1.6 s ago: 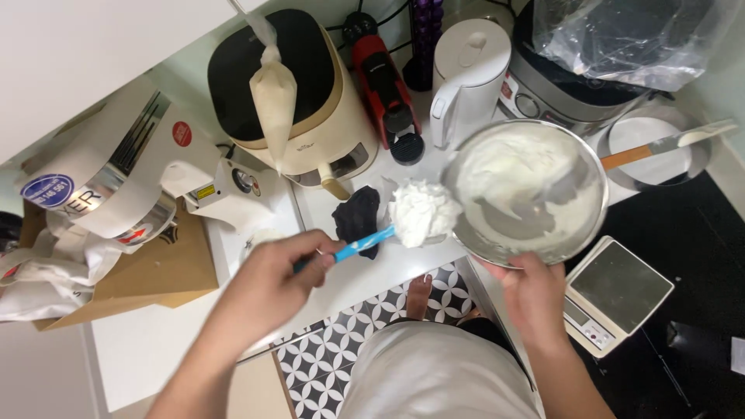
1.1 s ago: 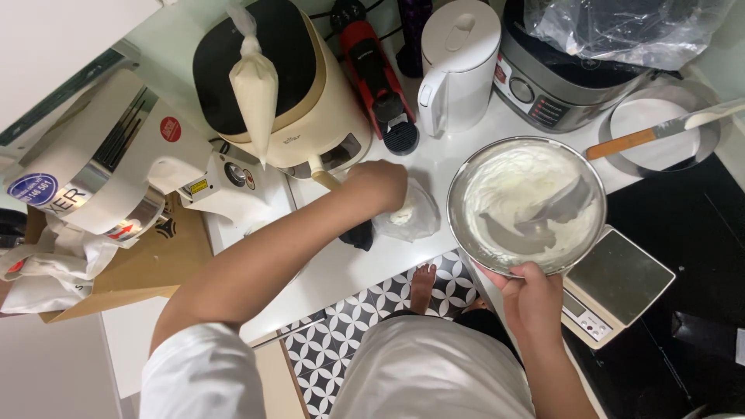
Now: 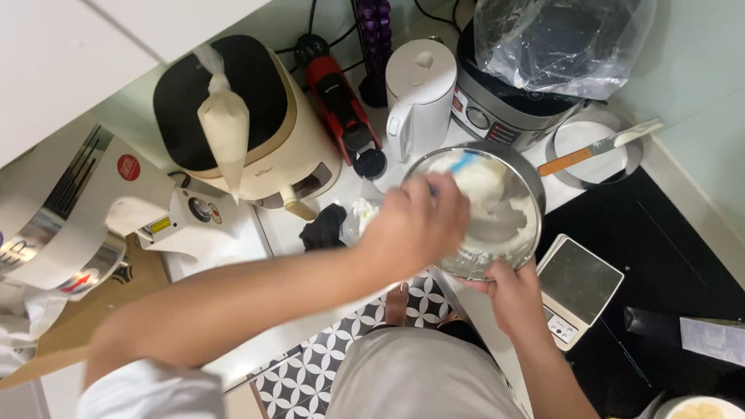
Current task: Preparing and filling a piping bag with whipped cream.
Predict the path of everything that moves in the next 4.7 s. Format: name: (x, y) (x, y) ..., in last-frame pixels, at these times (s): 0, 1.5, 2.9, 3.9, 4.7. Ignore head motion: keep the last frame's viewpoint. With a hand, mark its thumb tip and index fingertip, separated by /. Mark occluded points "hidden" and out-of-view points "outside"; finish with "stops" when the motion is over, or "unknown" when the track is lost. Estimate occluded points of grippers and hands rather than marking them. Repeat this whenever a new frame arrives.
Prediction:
blue spatula: (452, 170) (410, 261) (405, 194) (426, 246) (408, 274)
steel mixing bowl: (480, 214) (465, 199) (451, 223) (507, 153) (454, 177)
left hand: (432, 218)/(435, 199) (377, 286)/(386, 279) (384, 225)/(380, 216) (390, 299)/(391, 282) (369, 296)/(379, 293)
right hand: (491, 268)/(488, 240) (482, 259)/(470, 227) (476, 263)/(475, 236) (516, 229)/(517, 183) (486, 227)/(489, 203)

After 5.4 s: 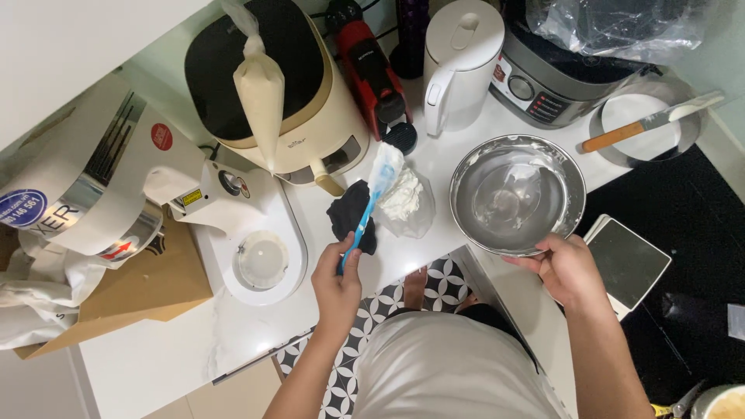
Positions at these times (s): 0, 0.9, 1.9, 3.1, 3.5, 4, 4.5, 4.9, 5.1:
blue spatula: (369, 209) (472, 261) (464, 246) (343, 212) (341, 201) (358, 195) (476, 194) (489, 205) (489, 205)
steel mixing bowl: (517, 194) (494, 205) (497, 213) (516, 176) stops
clear piping bag with white cream: (405, 198) (405, 198) (405, 198) (389, 194) stops
black cloth: (349, 215) (349, 215) (349, 215) (349, 215) (349, 215) (349, 215) (349, 215) (346, 214) (344, 236)
left hand: (352, 251)/(353, 246) (451, 283)/(454, 275) (430, 268)/(431, 262) (328, 259)/(328, 260) (327, 253)/(330, 246) (338, 249)/(342, 243) (462, 216)/(445, 183) (341, 231)/(329, 206) (332, 247)/(332, 229)
right hand: (539, 237)/(522, 231) (541, 189)/(537, 159) (522, 175)/(498, 160) (397, 231)/(424, 235) (451, 154)/(455, 192) (566, 189)/(564, 264) (738, 365)/(683, 368) (374, 268)/(391, 288) (351, 266)/(364, 273)

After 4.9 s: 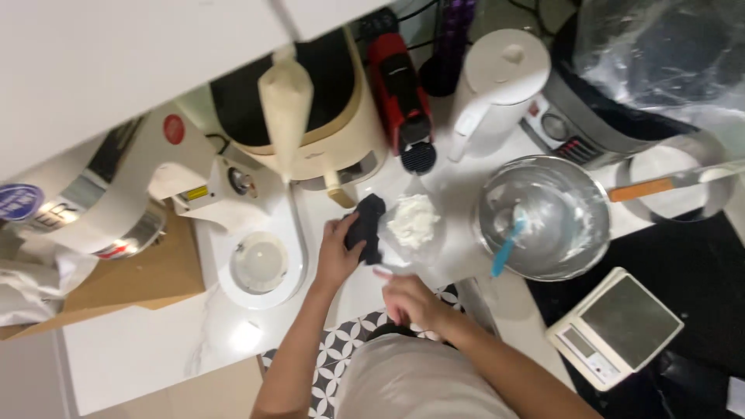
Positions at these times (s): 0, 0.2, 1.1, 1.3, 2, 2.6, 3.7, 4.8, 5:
clear piping bag with white cream: (413, 221) (413, 221) (419, 213) (410, 210) (400, 208) (549, 392) outside (488, 376) (526, 363)
black cloth: (367, 228) (362, 251) (379, 277) stops
left hand: (359, 244)/(350, 217) (346, 258)/(348, 240) (414, 255)/(416, 245) (396, 246)/(395, 240) (332, 219)/(338, 213) (511, 364)/(508, 301) outside outside/(497, 345) (529, 408)/(539, 354)
right hand: (392, 294)/(405, 317) (366, 285)/(378, 294) (442, 164)/(440, 166) (458, 157)/(442, 154) (520, 156)/(507, 144) (567, 393)/(570, 246) outside (511, 367)/(504, 361) outside

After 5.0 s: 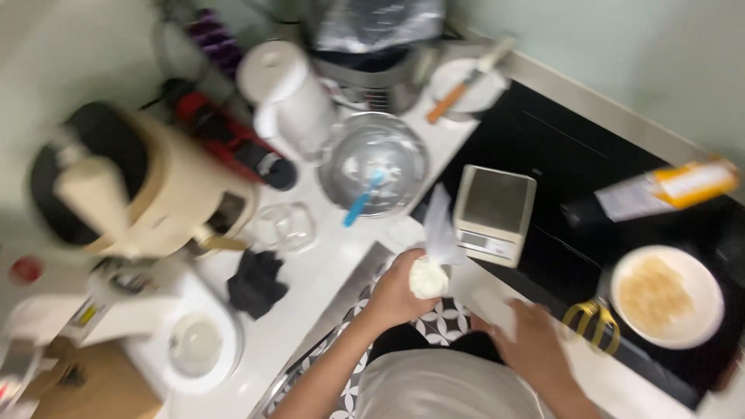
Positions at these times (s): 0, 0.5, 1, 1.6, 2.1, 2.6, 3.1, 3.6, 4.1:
clear piping bag with white cream: (430, 271) (572, 247) (565, 245) (560, 233) (568, 197) (570, 189) (596, 178) outside hidden
yellow-handled scissors: (594, 318) (594, 318) (585, 333) (526, 339) (539, 255) (538, 249) (612, 290) hidden hidden
left hand: (441, 303)/(428, 256) (572, 280)/(562, 248) (549, 341)/(549, 312) (520, 352)/(514, 332) (536, 260)/(525, 247) (535, 250)/(537, 247) (601, 316)/(574, 295) outside outside
right hand: (492, 330)/(514, 301) (553, 345)/(572, 335) (581, 295)/(586, 278) (590, 206)/(576, 204) (612, 189)/(606, 190) (618, 176)/(618, 179) (595, 134)/(622, 136) (153, 123)/(152, 90) (629, 356)/(546, 208)

